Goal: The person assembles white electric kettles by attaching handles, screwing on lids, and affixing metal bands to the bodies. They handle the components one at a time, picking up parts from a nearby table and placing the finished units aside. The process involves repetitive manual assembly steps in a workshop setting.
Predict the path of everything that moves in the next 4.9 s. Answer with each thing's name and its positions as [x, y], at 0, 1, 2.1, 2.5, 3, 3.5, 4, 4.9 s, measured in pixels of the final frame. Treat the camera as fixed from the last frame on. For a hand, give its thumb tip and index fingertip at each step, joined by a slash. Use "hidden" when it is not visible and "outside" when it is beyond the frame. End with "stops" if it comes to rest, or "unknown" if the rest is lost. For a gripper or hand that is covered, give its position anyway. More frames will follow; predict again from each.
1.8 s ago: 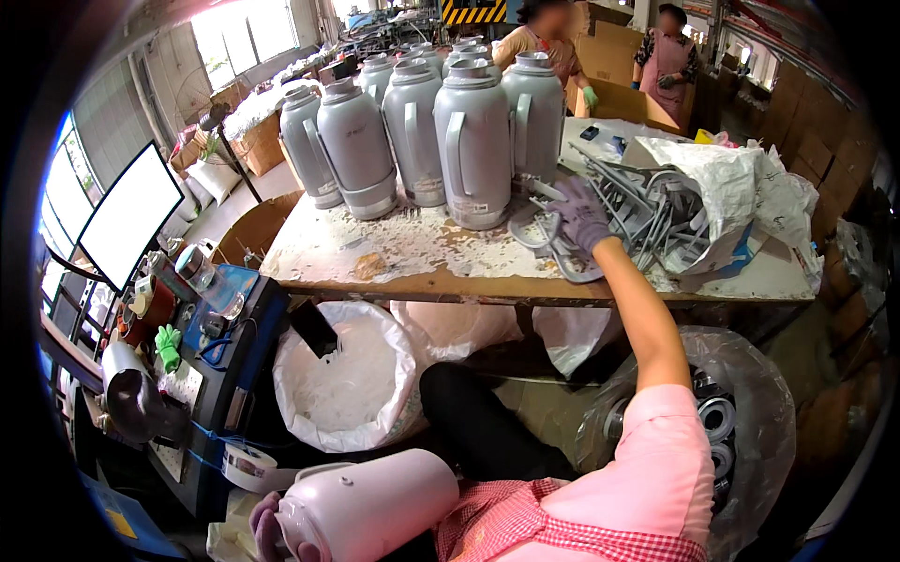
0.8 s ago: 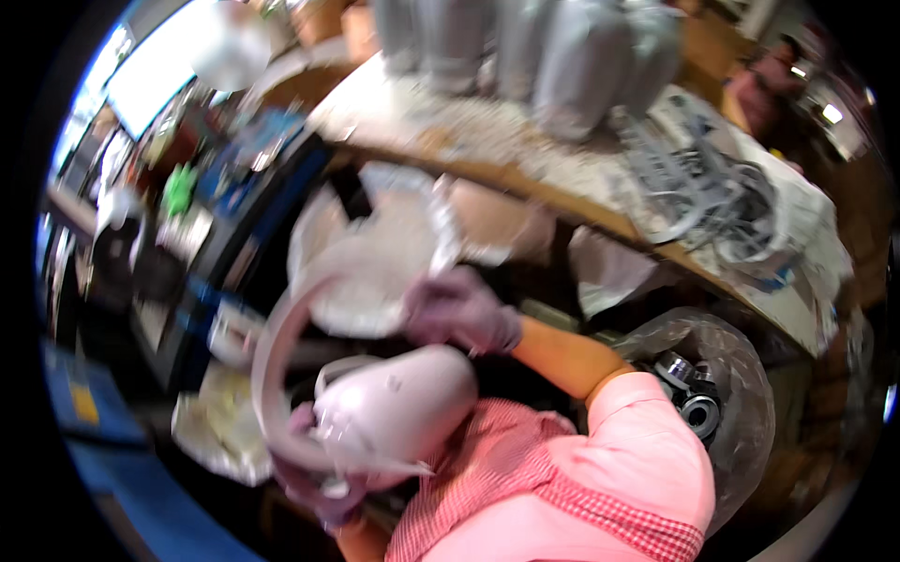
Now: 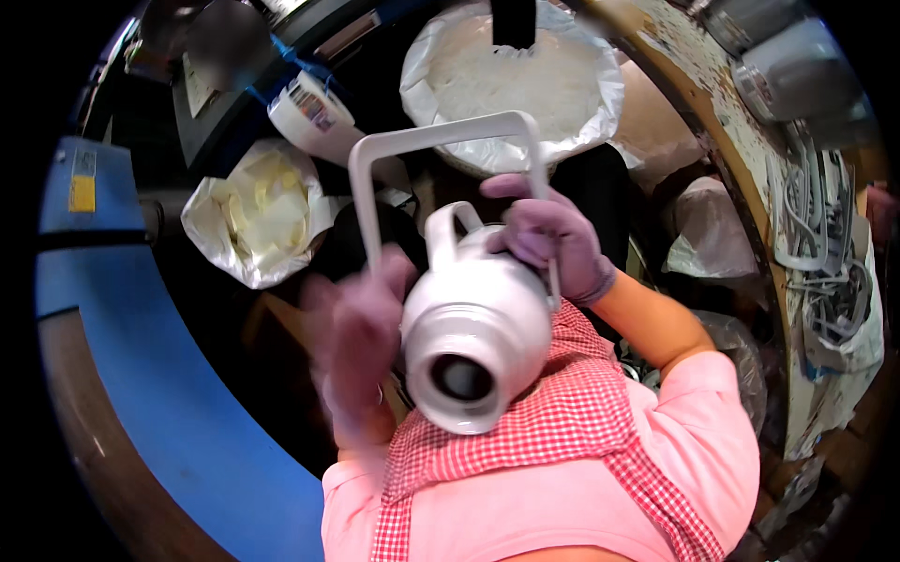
white kettle body: [475, 323] [640, 254] [517, 173] [481, 147] [487, 211] [524, 252] [481, 157] [648, 158]
U-shaped plastic handle: [443, 131] [388, 361] [349, 218] [344, 194] [338, 290] [332, 279] [352, 260] [407, 211]
round base with metal band: hidden hidden [652, 404] [605, 333] [686, 193] [675, 252] [667, 194] [634, 291]
left hand: [464, 392]/[432, 313] [510, 300]/[486, 195] [362, 198]/[347, 162] [344, 205]/[309, 168] [328, 247]/[318, 207] [462, 240]/[446, 183] [438, 192]/[427, 144] [421, 181]/[413, 153]
right hand: [526, 207]/[489, 186] [589, 330]/[598, 256] [632, 388]/[646, 390] [621, 375]/[627, 323] [667, 261]/[690, 196] [669, 312]/[704, 277] [634, 334]/[708, 201] [734, 217]/[690, 174]

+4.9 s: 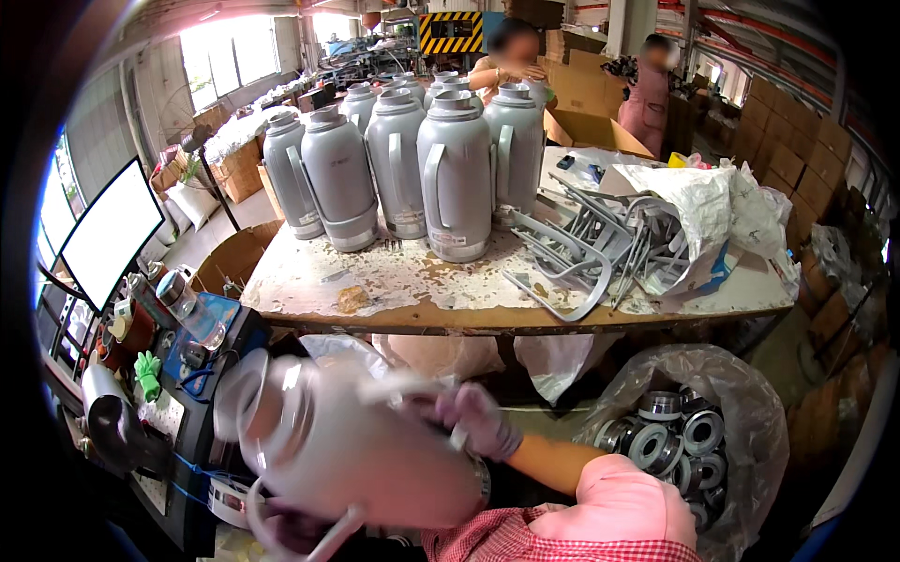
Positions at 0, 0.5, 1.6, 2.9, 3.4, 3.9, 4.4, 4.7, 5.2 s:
white kettle body: [359, 447] [396, 207] [442, 180] stops
white kettle body: hidden hidden hidden hidden outside outside outside [389, 500] [424, 528]
round base with metal band: [471, 485] [411, 297] [445, 238] stops
left hand: [313, 520]/[300, 507] [280, 551]/[287, 527] outside outside outside outside outside outside/[332, 544] [363, 501]/[319, 440]
right hand: [456, 396]/[416, 404] [392, 282]/[416, 275] [563, 276]/[557, 245] [408, 526]/[411, 518] [421, 510]/[415, 511] [414, 514]/[407, 515] [338, 545]/[335, 555] [366, 464]/[353, 459] [365, 519]/[346, 495]

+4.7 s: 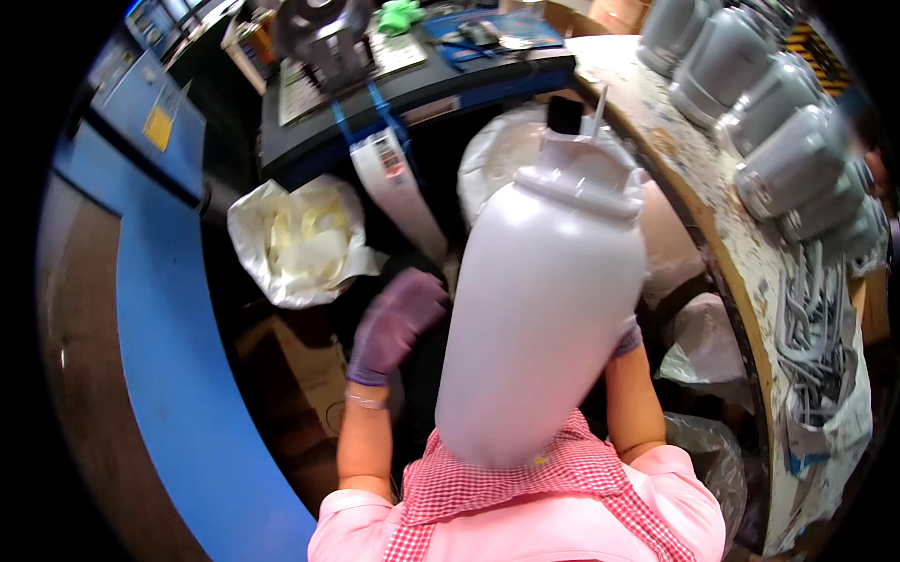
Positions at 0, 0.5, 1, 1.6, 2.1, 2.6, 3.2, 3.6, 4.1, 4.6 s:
white kettle body: [541, 302] [565, 361] [555, 349] [476, 301] [481, 297] [517, 317] [507, 289] [490, 269] [492, 261] [496, 270]
translucent sealing ring: hidden hidden hidden hidden [590, 169] [535, 282] [526, 293] [523, 294] hidden hidden
left hand: [405, 305]/[433, 279] [593, 292]/[590, 201] [569, 295]/[580, 231] [468, 340]/[440, 243] [493, 331]/[463, 250] [534, 356]/[531, 275] [558, 313]/[532, 249] [533, 316]/[507, 246] [474, 363]/[423, 309] [486, 372]/[433, 323]
right hand: [585, 260]/[564, 242] [582, 310]/[589, 271] [582, 261]/[581, 248] [613, 102]/[613, 103] [594, 164]/[592, 157] [574, 314]/[562, 282] [545, 304]/[528, 291] [543, 357]/[519, 316] [473, 157]/[459, 138] [406, 179]/[407, 171]

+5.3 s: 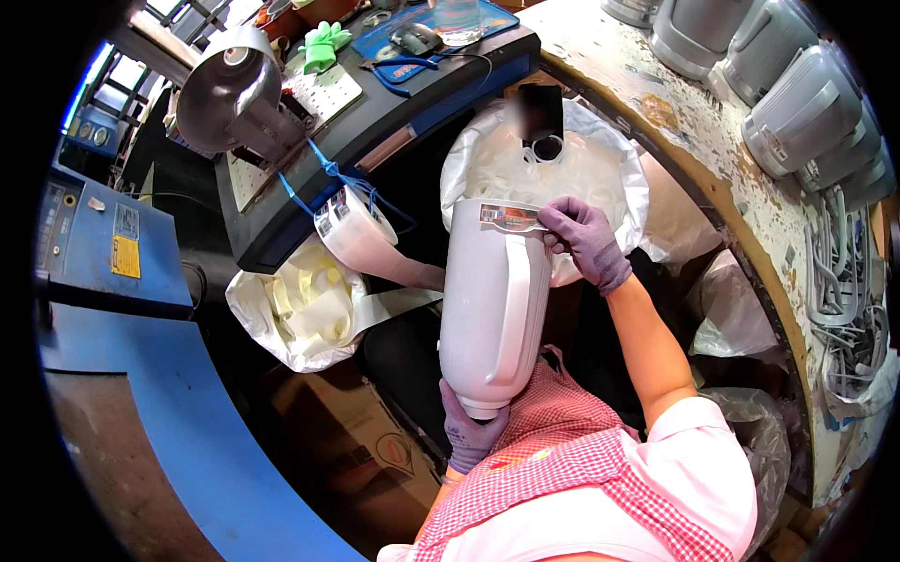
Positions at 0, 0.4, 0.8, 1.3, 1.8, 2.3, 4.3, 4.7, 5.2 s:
white kettle body: [495, 302] [491, 303] [501, 304] [452, 359] outside [239, 68] [235, 87] stops
white kettle body: [229, 94] [229, 94] [229, 94] [229, 94] [208, 97] [183, 325] [538, 424] [586, 451] [579, 478]
U-shaped plastic handle: hidden hidden hidden hidden hidden hidden [853, 139] [617, 346] [617, 407]
left hand: [503, 405]/[438, 379] [502, 407]/[436, 378] [505, 402]/[443, 377] [308, 399]/[311, 352] [201, 134]/[182, 118] [270, 372]/[243, 373] [531, 428]/[482, 360] [609, 452]/[613, 431] [592, 483]/[591, 467]
right hand: [545, 209]/[541, 214] [543, 216]/[547, 215] [501, 213]/[519, 201] [596, 255]/[570, 226] [480, 3]/[475, 27] [298, 57]/[302, 43] [843, 215]/[849, 201] [647, 450]/[652, 443] [684, 407]/[666, 393]

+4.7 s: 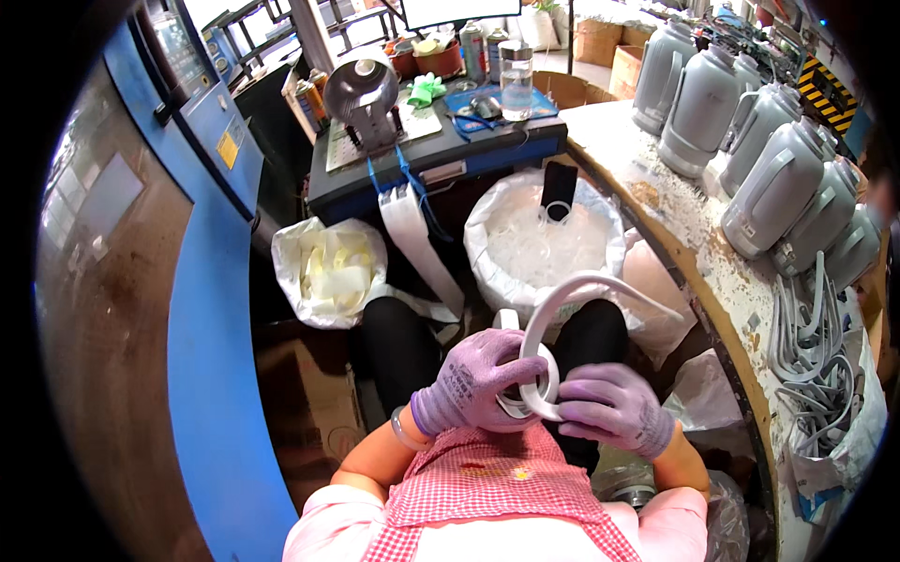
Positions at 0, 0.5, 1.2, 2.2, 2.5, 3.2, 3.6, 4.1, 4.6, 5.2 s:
white kettle body: [517, 382] [507, 406] [495, 387] [499, 335] [547, 347] [494, 290] [528, 351] [506, 343] [505, 368] [493, 298]
U-shaped plastic handle: [555, 295] [554, 368] [498, 259] [584, 253] [429, 309] [346, 219] [395, 232] [387, 262] [395, 261] [360, 204]
round base with metal band: hidden hidden hidden hidden [685, 495] [639, 539] [704, 386] [654, 341] [638, 350] [618, 298]
left hand: [540, 407]/[544, 367] [518, 434]/[519, 394] [486, 460]/[461, 378] [475, 374]/[469, 309] [476, 344]/[472, 276] [377, 275]/[388, 259] [403, 297]/[418, 287] [414, 330]/[422, 313] [410, 326]/[420, 307] [365, 277]/[376, 266]
right hand: [576, 418]/[579, 397] [621, 402]/[606, 388] [541, 310]/[524, 331] [577, 327]/[562, 318] [580, 419]/[596, 397] [638, 520]/[637, 541] [663, 444]/[693, 406] [629, 397]/[663, 365] [628, 395]/[651, 362] [599, 375]/[622, 293]

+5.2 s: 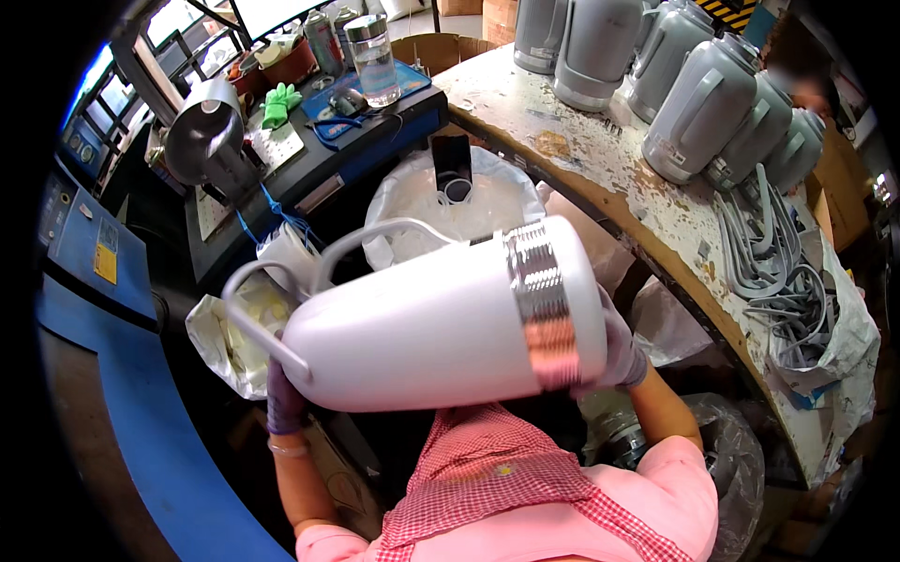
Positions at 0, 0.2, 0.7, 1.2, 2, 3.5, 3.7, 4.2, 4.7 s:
white kettle body: [415, 330] [391, 320] [403, 392] [388, 386] [735, 157] [668, 98] stops
U-shaped plastic handle: [236, 288] [159, 344] [295, 410] [456, 358] hidden hidden hidden hidden hidden
round base with metal band: [555, 302] [547, 283] [521, 372] [605, 302] [684, 223] [639, 152] stops
printed sticker label: hidden [496, 266] [514, 374] hidden hidden hidden hidden hidden hidden
white sack of sealing rings: [450, 204] [450, 204] [450, 204] [450, 204] [450, 204] [450, 204] [450, 204] [455, 227] [459, 228]
left hand: [280, 348]/[286, 328] [250, 363]/[253, 325] [305, 403]/[267, 364] [394, 462]/[390, 400] [330, 354]/[339, 322] [378, 376]/[382, 344] [365, 385]/[369, 357] [436, 294]/[440, 295] [425, 288]/[435, 280]
right hand: [559, 380]/[557, 284] [565, 382]/[552, 279] [515, 325]/[510, 323] [477, 413]/[487, 389] [732, 179]/[741, 178] [728, 298]/[741, 274] [701, 291]/[719, 267] [495, 306]/[489, 283] [509, 285]/[510, 265]

